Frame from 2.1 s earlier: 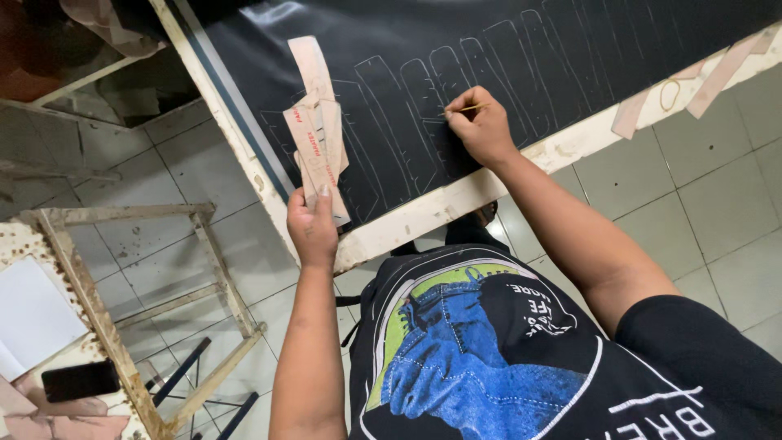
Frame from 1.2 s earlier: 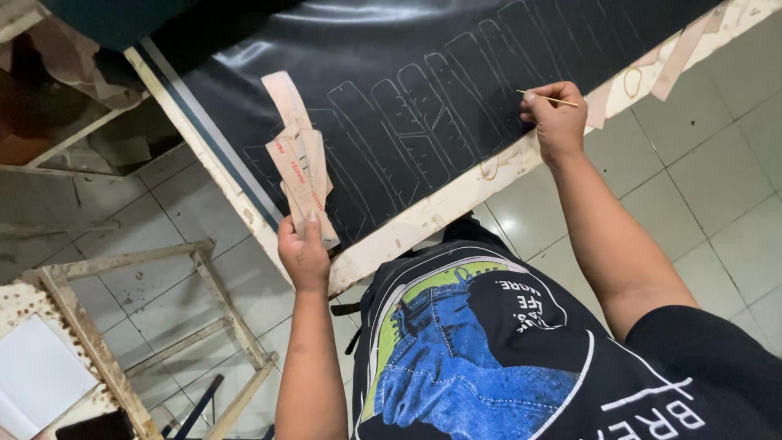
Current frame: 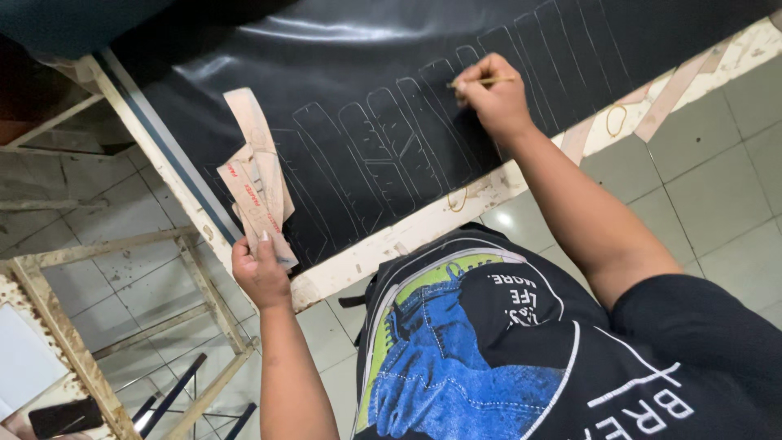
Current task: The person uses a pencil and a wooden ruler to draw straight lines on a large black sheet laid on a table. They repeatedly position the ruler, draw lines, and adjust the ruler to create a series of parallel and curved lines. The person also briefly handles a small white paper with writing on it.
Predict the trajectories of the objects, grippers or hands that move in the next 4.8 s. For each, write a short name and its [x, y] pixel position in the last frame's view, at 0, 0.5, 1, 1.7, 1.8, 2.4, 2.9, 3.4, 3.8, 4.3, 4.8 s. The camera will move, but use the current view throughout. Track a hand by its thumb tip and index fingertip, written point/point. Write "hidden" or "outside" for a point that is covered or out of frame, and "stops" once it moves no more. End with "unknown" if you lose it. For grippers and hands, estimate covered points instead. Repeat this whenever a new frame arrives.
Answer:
thin gold pen: [484, 82] [484, 172] [513, 96] [513, 34] [521, 32] [539, 151] [542, 148] [462, 154] [433, 133] [434, 126] [417, 131]
right hand: [458, 79]/[465, 76] [473, 178]/[473, 176] [495, 91]/[501, 91] [486, 19]/[495, 19] [492, 19]/[500, 19] [517, 152]/[521, 151] [521, 149]/[525, 148] [446, 159]/[447, 156] [418, 135]/[421, 132] [416, 129]/[419, 127] [400, 137]/[404, 135]

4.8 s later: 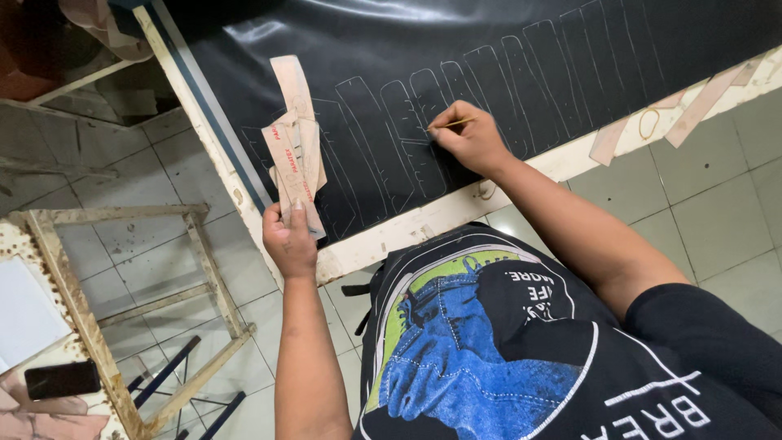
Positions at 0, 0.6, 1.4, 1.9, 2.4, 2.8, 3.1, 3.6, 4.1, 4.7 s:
thin gold pen: [450, 125] [444, 137] [478, 170] [552, 140] [622, 111] [672, 91] hidden hidden hidden hidden
bunch of cardboard templates with red print: [295, 166] [297, 166] [306, 171] [431, 124] [473, 94] [483, 99] [483, 99] [483, 99] [483, 99] [459, 97]
long pink cardboard strip: [701, 106] [701, 106] [701, 106] [701, 106] [681, 115] [679, 116] [685, 120] [687, 111] [629, 138] [593, 143]
left hand: [297, 203]/[294, 203] [300, 202]/[296, 202] [304, 209]/[304, 205] [404, 168]/[398, 144] [458, 149]/[425, 123] [528, 174]/[523, 129] [534, 198]/[551, 162] [540, 184]/[555, 159] [513, 153]/[513, 135] [477, 147]/[467, 124]
right hand: [432, 129]/[436, 127] [428, 143]/[429, 139] [477, 145]/[463, 145] [524, 134]/[521, 124] [646, 108]/[686, 91] [635, 103]/[700, 72] [645, 103]/[687, 84] [657, 93]/[668, 84] [619, 119]/[627, 137] outside

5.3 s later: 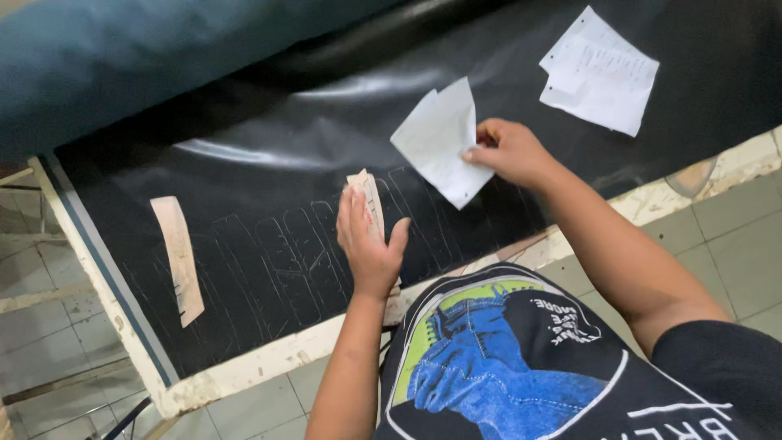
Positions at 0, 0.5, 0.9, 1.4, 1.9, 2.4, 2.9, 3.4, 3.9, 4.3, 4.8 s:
white handwritten note sheet: [442, 143] [446, 210] [437, 190] [413, 180] stops
left hand: [404, 223]/[358, 192] [416, 202]/[416, 181] [418, 209]/[419, 194] [402, 204]/[403, 182] [403, 204]/[406, 183] [403, 204]/[406, 184] [402, 204]/[405, 183] [403, 206]/[407, 185] [401, 208]/[404, 184] [400, 217]/[403, 184] [400, 217]/[403, 185]
right hand: [466, 157]/[474, 145] [465, 202]/[463, 189] [465, 182]/[473, 158] [452, 214]/[449, 177] [452, 206]/[457, 187] [454, 195]/[465, 191] [454, 191]/[465, 189] stops

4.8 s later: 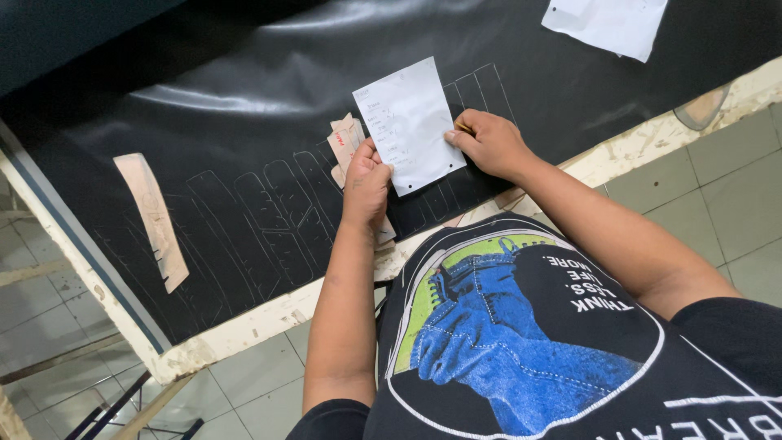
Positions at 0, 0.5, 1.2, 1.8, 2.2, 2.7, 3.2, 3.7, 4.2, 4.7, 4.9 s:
thin gold pen: [464, 127] [465, 128] [465, 128] [462, 127] [462, 127] [462, 127] [463, 127] [483, 106] [479, 87] [590, 25] [589, 42]
white handwritten note sheet: [408, 125] [409, 125] [410, 127] [408, 127] [408, 127] [408, 126] [409, 126] [421, 132] [414, 113] [609, 11] [606, 7]
left hand: [391, 170]/[392, 135] [390, 170]/[392, 137] [389, 168]/[394, 136] [388, 170]/[393, 138] [387, 170]/[393, 138] [387, 170]/[393, 135] [389, 167]/[392, 136] [373, 148]/[383, 127] [392, 162]/[387, 128] [375, 155]/[380, 135] [390, 157]/[384, 134]
right hand: [449, 135]/[459, 135] [449, 135]/[459, 136] [450, 134]/[459, 136] [448, 134]/[456, 136] [448, 134]/[456, 136] [447, 134]/[456, 134] [448, 140]/[456, 138] [464, 122]/[458, 104] [463, 60]/[446, 89] [575, 44]/outside [581, 40]/[589, 23]

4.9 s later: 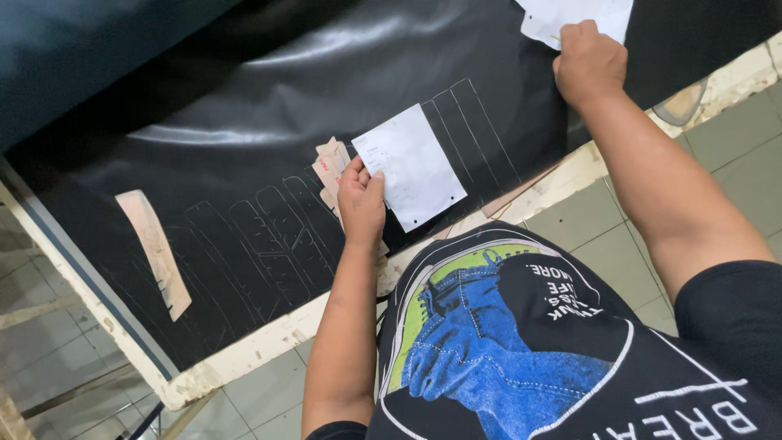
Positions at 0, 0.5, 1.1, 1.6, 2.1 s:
thin gold pen: [562, 48] [560, 99] [555, 187] [489, 170] [451, 161]
white handwritten note sheet: [578, 12] [429, 93] [449, 187] [415, 161] [403, 161]
white handwritten note sheet: [409, 167] [327, 142] [315, 136] stops
stack of white note papers: [574, 17] [424, 85] [446, 186] [414, 159] [401, 159]
left hand: [380, 173]/[372, 150] [296, 167]/[254, 161] [404, 162]/[387, 136] [384, 166]/[385, 150] [376, 167]/[376, 155]
right hand: [557, 45]/[563, 29] [469, 109]/[470, 112] [516, 162]/[511, 170] [462, 146]/[454, 142] [442, 174]/[443, 152]

